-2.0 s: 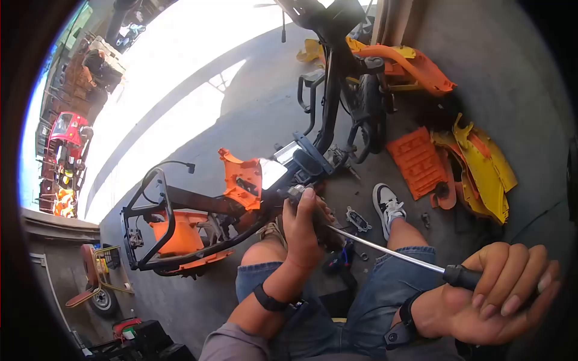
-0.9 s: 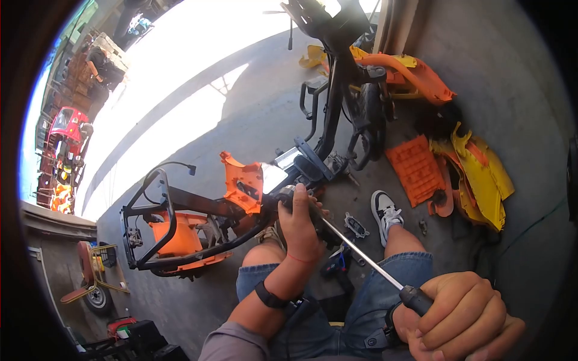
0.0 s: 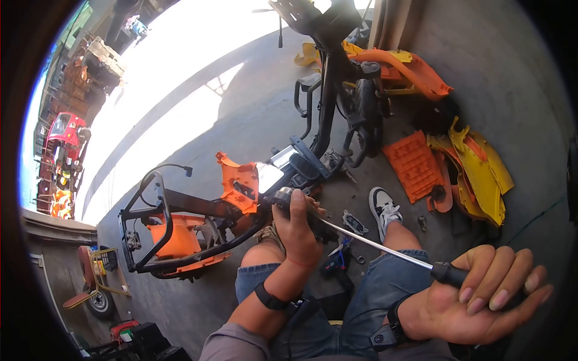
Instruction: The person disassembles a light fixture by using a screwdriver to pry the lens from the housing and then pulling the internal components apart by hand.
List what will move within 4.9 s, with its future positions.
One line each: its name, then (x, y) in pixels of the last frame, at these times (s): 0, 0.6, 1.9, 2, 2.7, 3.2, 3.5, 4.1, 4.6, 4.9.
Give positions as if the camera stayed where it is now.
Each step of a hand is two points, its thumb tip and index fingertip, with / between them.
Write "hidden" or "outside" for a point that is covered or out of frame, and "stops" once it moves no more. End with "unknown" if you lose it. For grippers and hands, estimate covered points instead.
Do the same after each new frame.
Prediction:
long screwdriver with black handle: (415, 261) (426, 248) (428, 260) (427, 258) (418, 245) (423, 239) (425, 235) (416, 248) (412, 249) (415, 237)
dark light fixture with lens: (309, 215) (311, 210) (314, 212) (314, 212) (295, 207) (298, 204) (302, 201) (312, 208) (313, 208) (316, 213)
left hand: (295, 192)/(299, 193) (303, 193)/(302, 194) (293, 190)/(315, 187) (293, 187)/(316, 187) (277, 193)/(292, 186) (279, 193)/(287, 186) (288, 189)/(299, 183) (285, 178)/(313, 181) (290, 177)/(316, 179) (299, 179)/(321, 185)
right hand: (546, 286)/(525, 284) (547, 262)/(531, 256) unknown

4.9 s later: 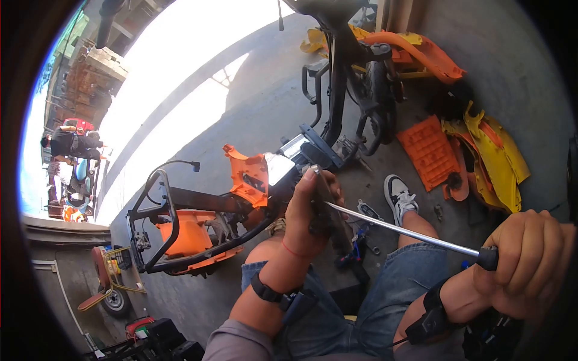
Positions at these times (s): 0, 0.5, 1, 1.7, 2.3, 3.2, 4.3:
long screwdriver with black handle: (438, 242) (448, 235) (433, 249) (433, 254) (359, 314) (361, 291) (396, 225)
dark light fixture with lens: (328, 209) (326, 205) (329, 207) (330, 208) (335, 208) (316, 215) (307, 195)
left hand: (307, 173)/(333, 178) (299, 166)/(324, 171) (318, 170)/(329, 176) (334, 184)/(328, 180) (339, 187)/(333, 178) (322, 197)/(315, 187) (312, 191)/(309, 172)

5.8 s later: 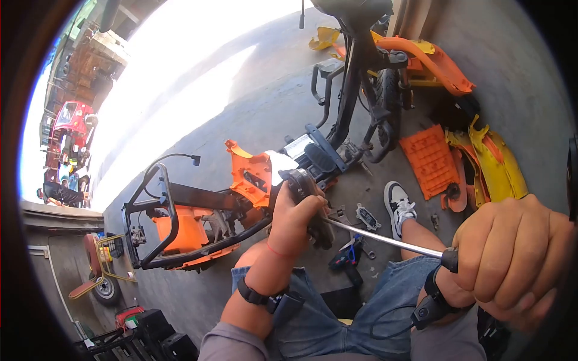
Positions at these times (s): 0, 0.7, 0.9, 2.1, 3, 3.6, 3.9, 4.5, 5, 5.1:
long screwdriver with black handle: (421, 250) (408, 245) (411, 256) (421, 260) (400, 285) (385, 303) (388, 298) (397, 277) (372, 236) (377, 209)
dark light fixture with lens: (312, 208) (304, 207) (306, 207) (336, 195) (340, 201) (339, 208) (337, 208) (325, 196) (319, 206) (316, 204)
left hand: (317, 199)/(313, 184) (307, 192)/(303, 182) (306, 195)/(301, 179) (334, 203)/(322, 169) (334, 204)/(330, 182) (337, 212)/(336, 187) (339, 214)/(338, 192) (327, 203)/(321, 179) (318, 172)/(319, 178) (310, 172)/(312, 178)

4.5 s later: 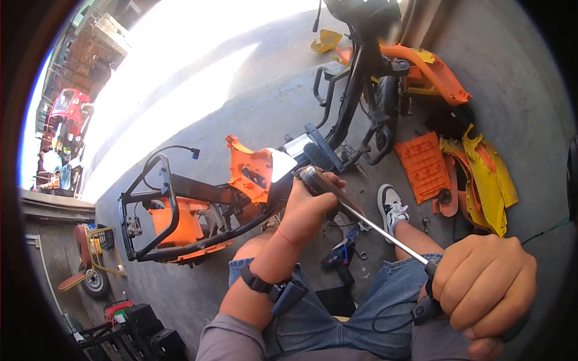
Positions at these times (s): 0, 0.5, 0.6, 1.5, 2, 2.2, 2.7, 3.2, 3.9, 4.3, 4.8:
long screwdriver with black handle: (411, 253) (387, 219) (391, 197) (410, 211) (411, 203) (413, 199) (416, 191) (403, 188) (405, 178) (409, 186) (411, 202)
dark light fixture with lens: (329, 192) (321, 202) (317, 200) (315, 206) (308, 197) (308, 200) (312, 201) (305, 195) (299, 193) (286, 186) (302, 199)
left hand: (330, 198)/(325, 175) (322, 169)/(321, 176) (313, 169)/(314, 176) (306, 167)/(312, 172) (299, 162)/(301, 168) (303, 162)/(309, 167) (310, 164)/(313, 172) (305, 158)/(310, 169) (294, 155)/(298, 161) (290, 161)/(280, 158) (300, 162)/(301, 169)
right hand: (499, 338)/(475, 323) (452, 253)/(448, 237) (470, 186)/(453, 184) (524, 236)/(508, 218) (534, 173)/(509, 195) (528, 174)/(506, 194) (514, 148)/(503, 174) (487, 143)/(479, 169) (481, 138)/(478, 161) (501, 147)/(493, 171) (521, 180)/(508, 193)

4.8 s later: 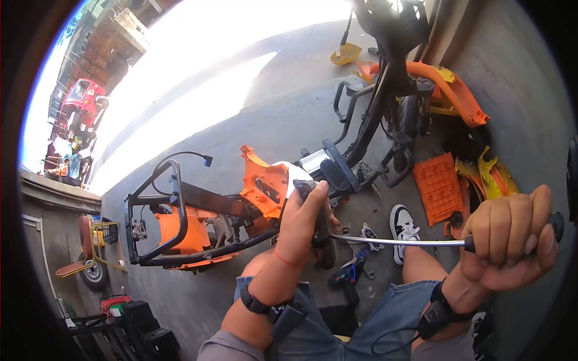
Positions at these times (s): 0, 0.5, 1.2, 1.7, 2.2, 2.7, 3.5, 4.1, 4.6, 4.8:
long screwdriver with black handle: (441, 243) (447, 246) (453, 256) (414, 266) (426, 256) (439, 259) (466, 240) (426, 239) (431, 236) (492, 221)
left hand: (322, 185)/(322, 192) (297, 189)/(300, 183) (306, 184)/(321, 185) (307, 175)/(318, 190) (314, 177)/(320, 186) (317, 182)/(322, 193) (305, 183)/(311, 183) (305, 172)/(312, 185) (307, 173)/(311, 183) (314, 183)/(311, 178)
right hand: (546, 228)/(532, 238) (554, 224)/(534, 246) (542, 291)/(524, 286) (544, 270)/(527, 274) (545, 240)/(527, 254) (538, 287)/(526, 272) (552, 223)/(533, 242) (525, 202)/(519, 228) (531, 213)/(520, 235) (530, 193)/(520, 209)

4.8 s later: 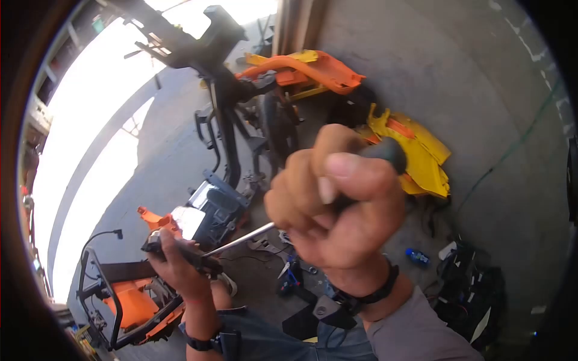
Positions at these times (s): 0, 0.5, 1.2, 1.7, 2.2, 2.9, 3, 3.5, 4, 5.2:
long screwdriver with black handle: (269, 227) (413, 185) (258, 293) (256, 303) (250, 306) (259, 291) (263, 275) (255, 283) (263, 276) (301, 265)
dark light fixture with lens: (187, 255) (221, 268) (218, 267) (219, 267) (222, 270) (213, 265) (204, 261) (183, 257) (183, 259) (205, 262)
left hand: (162, 232)/(165, 227) (192, 238)/(204, 241) (197, 233)/(205, 238) (200, 231)/(211, 237) (204, 232)/(213, 237) (191, 230)/(204, 230) (173, 229)/(189, 227) (148, 236)/(165, 227) (151, 237)/(168, 225) (179, 235)/(194, 228)
right hand: (341, 156)/(335, 184) (369, 232)/(379, 238) (393, 324)/(386, 290) (381, 350)/(371, 308) outside/(349, 325) (390, 300)/(378, 281) (398, 246)/(375, 252) (427, 258)/(393, 267) (419, 227)/(397, 242) (477, 159)/(440, 177)

